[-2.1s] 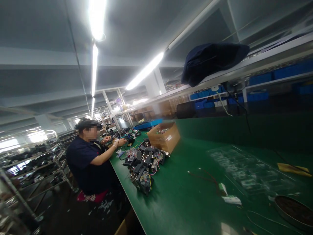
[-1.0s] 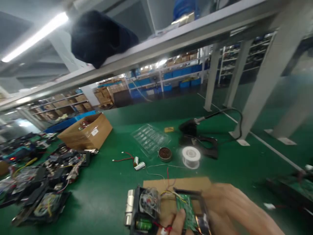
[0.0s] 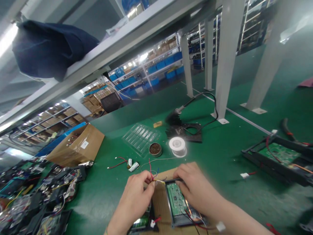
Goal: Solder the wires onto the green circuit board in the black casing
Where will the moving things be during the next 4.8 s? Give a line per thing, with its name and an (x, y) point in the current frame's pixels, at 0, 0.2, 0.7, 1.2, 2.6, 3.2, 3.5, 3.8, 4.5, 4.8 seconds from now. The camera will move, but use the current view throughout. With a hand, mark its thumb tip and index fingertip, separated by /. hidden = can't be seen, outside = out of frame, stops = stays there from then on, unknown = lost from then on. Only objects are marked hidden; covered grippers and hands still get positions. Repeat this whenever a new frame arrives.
thin red, yellow and white wires: (155, 180) (157, 180) (158, 181) (161, 181) (165, 184) stops
left hand: (152, 182)/(154, 187) (151, 183)/(154, 185) (154, 183)/(156, 186) (157, 184)/(161, 191) (160, 186)/(163, 193) (159, 185)/(163, 190) stops
right hand: (182, 182)/(175, 184) (175, 181)/(169, 183) (163, 183)/(163, 185) (166, 180)/(167, 184) (171, 176)/(176, 184) (172, 172)/(176, 180) (171, 180)/(171, 184) (173, 179)/(173, 186) (171, 169)/(173, 174) (173, 167)/(173, 174)

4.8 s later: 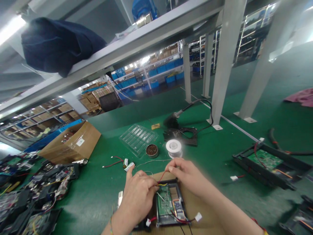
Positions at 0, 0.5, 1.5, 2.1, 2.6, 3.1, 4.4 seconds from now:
left hand: (154, 185)/(159, 191) (155, 187)/(159, 192) (154, 185)/(157, 192) (155, 185)/(157, 190) (154, 185)/(155, 190) (158, 192)/(159, 191) (161, 191)/(161, 192)
right hand: (169, 168)/(168, 174) (166, 164)/(170, 176) (171, 180)/(168, 180) (173, 187)/(171, 182) (169, 191)/(169, 196) (168, 188)/(167, 191) (169, 183)/(169, 185)

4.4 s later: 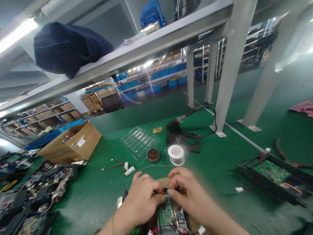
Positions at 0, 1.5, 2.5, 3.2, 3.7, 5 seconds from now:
thin red, yellow and white wires: (164, 194) (163, 190) (166, 194) (167, 196) (166, 194) (170, 197)
left hand: (162, 199)/(162, 201) (156, 200)/(165, 178) (158, 192)/(163, 197) (162, 191)/(166, 198) (161, 190)/(165, 197) (161, 191)/(163, 197)
right hand: (171, 191)/(171, 193) (171, 188)/(172, 194) (174, 190)/(173, 196) (171, 185)/(174, 194) (171, 187)/(172, 191) (181, 194)/(173, 189)

